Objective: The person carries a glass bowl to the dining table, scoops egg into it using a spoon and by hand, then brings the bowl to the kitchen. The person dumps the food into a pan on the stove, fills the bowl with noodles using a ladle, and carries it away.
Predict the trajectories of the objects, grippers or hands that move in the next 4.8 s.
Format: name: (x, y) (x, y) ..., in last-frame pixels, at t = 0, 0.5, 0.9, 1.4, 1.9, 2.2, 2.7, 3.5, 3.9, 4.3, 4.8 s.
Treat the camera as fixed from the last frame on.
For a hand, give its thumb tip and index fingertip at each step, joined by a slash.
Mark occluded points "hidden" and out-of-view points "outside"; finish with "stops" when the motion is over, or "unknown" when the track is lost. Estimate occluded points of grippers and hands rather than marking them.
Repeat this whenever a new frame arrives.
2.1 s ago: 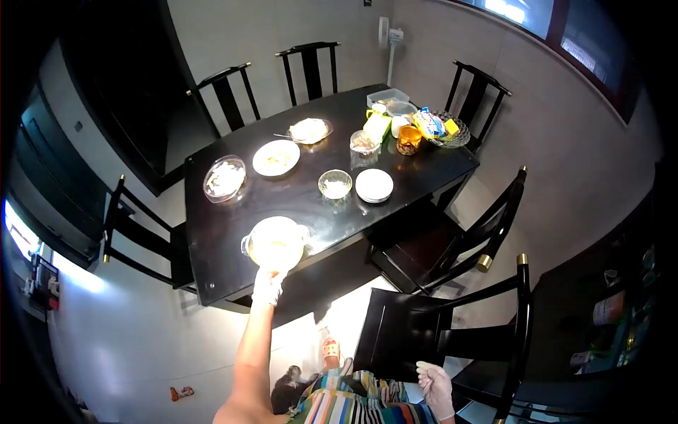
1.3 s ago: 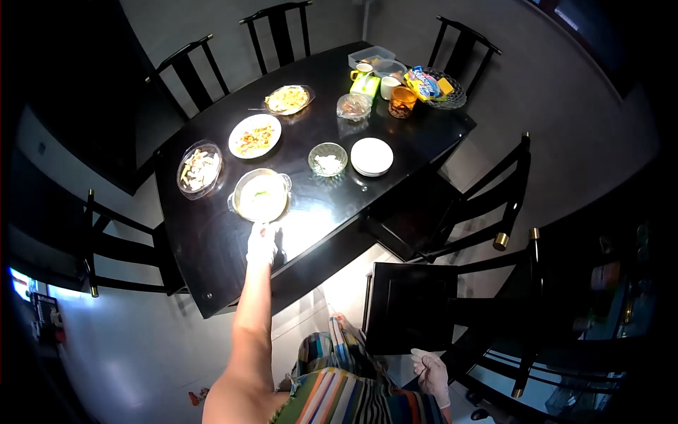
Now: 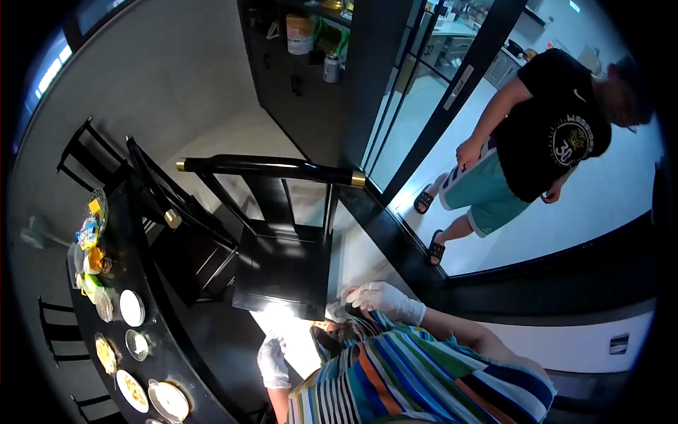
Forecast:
left hand: (272, 340)/(273, 332) (335, 375)/(335, 368) (419, 349)/(419, 347) (430, 324)/(428, 321) (449, 335)/(446, 332) (462, 351)/(457, 352) (466, 391)/(464, 389) outside outside outside outside
right hand: (374, 303)/(364, 302) (342, 286)/(340, 293) (296, 393)/(301, 390) (343, 423)/(347, 417) outside/(395, 422) outside outside outside outside outside outside

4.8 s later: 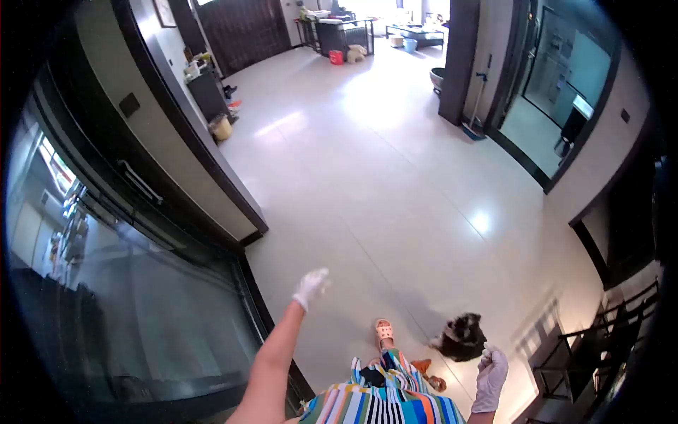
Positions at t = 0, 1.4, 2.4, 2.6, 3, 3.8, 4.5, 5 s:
left hand: (328, 287)/(327, 278) (312, 204)/(315, 206) (328, 175)/(325, 177) (330, 202)/(328, 202) (345, 218)/(346, 217) (461, 363)/(456, 363) outside unknown
right hand: (492, 347)/(486, 342) (390, 217)/(384, 214) (356, 210)/(355, 205) (348, 260)/(349, 252) (348, 344)/(355, 336) outside unknown

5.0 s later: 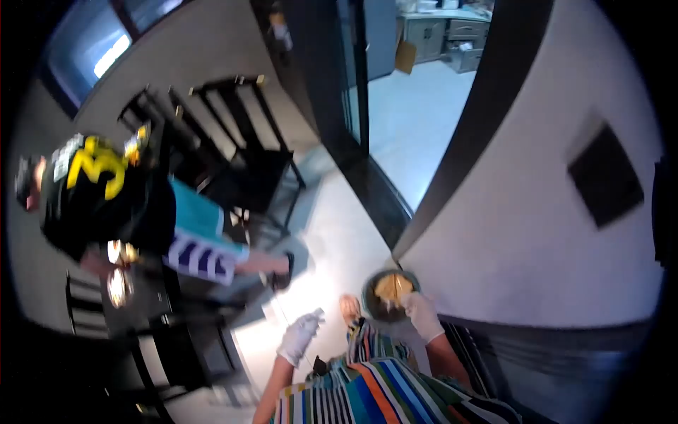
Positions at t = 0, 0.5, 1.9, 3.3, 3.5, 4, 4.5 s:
left hand: (315, 323)/(320, 317) (295, 188)/(298, 191) (468, 36)/(469, 40) (532, 42)/(533, 45) (536, 41)/(536, 44) (555, 52)/(557, 55) (570, 56)/(570, 56)
right hand: (408, 299)/(402, 300) (386, 151)/(380, 153) (504, 80)/(502, 79) (554, 63)/(553, 63) (555, 57)/(554, 57) (557, 47)/(557, 47) (573, 56)/(572, 57)

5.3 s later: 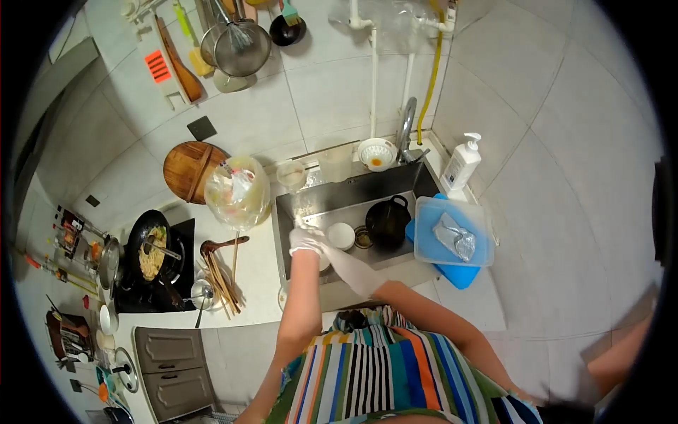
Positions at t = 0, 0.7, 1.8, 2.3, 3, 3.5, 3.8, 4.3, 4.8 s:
clear glass bowl with yellow pattern: (284, 297) (284, 297) (274, 342) outside hidden hidden hidden hidden hidden
left hand: (310, 235)/(305, 229) (357, 252)/(360, 241) (285, 361)/(265, 349) outside unknown
right hand: (340, 270)/(329, 253) (380, 184)/(379, 189) (342, 283)/(329, 272) (297, 340)/(288, 338) outside outside outside unknown

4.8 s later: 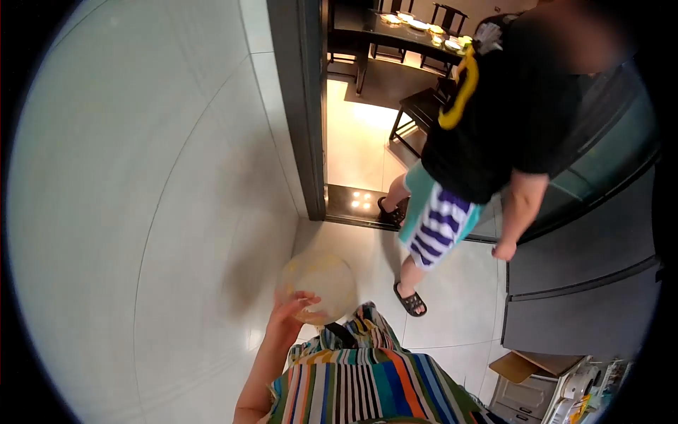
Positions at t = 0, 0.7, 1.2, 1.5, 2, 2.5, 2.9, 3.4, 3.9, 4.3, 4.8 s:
clear glass bowl with yellow pattern: (318, 287) (398, 118) (380, 52) (363, 33) (314, 18) (291, 10) (274, 5) outside outside outside outside
left hand: (296, 303)/(296, 281) (387, 114)/(381, 115) (371, 49)/(371, 53) (357, 30)/(355, 34) (311, 18)/(310, 20) (291, 10)/(292, 11) (271, 2)/(270, 5) outside outside outside outside
right hand: (418, 352)/(419, 353) (424, 186)/(422, 194) (422, 157)/(427, 165) (417, 108)/(419, 110) (358, 53)/(358, 55) (334, 18)/(334, 19) (316, 1)/(321, 3) (317, 1)/(322, 2) outside outside/(338, 0) (352, 3)/(352, 5)

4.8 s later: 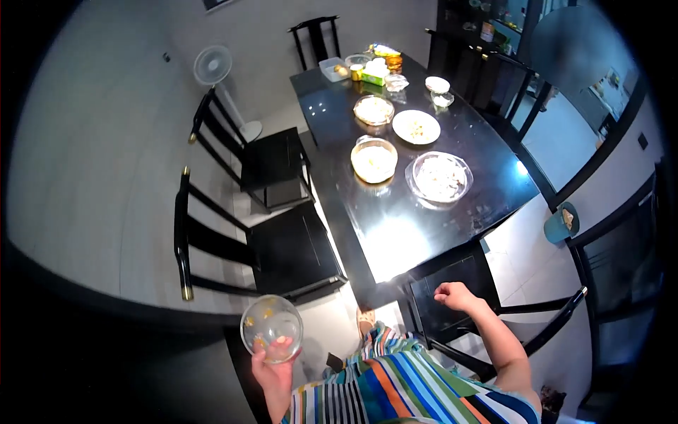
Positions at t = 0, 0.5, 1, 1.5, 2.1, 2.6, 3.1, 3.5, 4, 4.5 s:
clear glass bowl with yellow pattern: (271, 329) (354, 292) (535, 332) (590, 297) (590, 235) (581, 201) (557, 155) (544, 134) (531, 131) (520, 124)
small glass bowl of garlic cloves: (442, 100) (442, 100) (442, 100) (442, 100) (442, 100) (442, 100) (442, 100) (442, 100) (439, 98) (431, 118)
left hand: (259, 351)/(261, 334) (324, 300)/(340, 280) (524, 339)/(530, 322) (587, 304)/(580, 293) (594, 244)/(580, 237) (586, 212)/(577, 208) (565, 161)/(553, 161) (555, 137)/(545, 138) (543, 135)/(535, 139) (532, 124)/(525, 131)
right hand: (436, 299)/(437, 297) (513, 359)/(513, 355) outside (591, 366)/(590, 363) (619, 269)/(618, 268) (587, 186)/(585, 185) (549, 134)/(544, 132) (474, 101)/(469, 101) (443, 101)/(442, 105) (422, 115)/(422, 120)

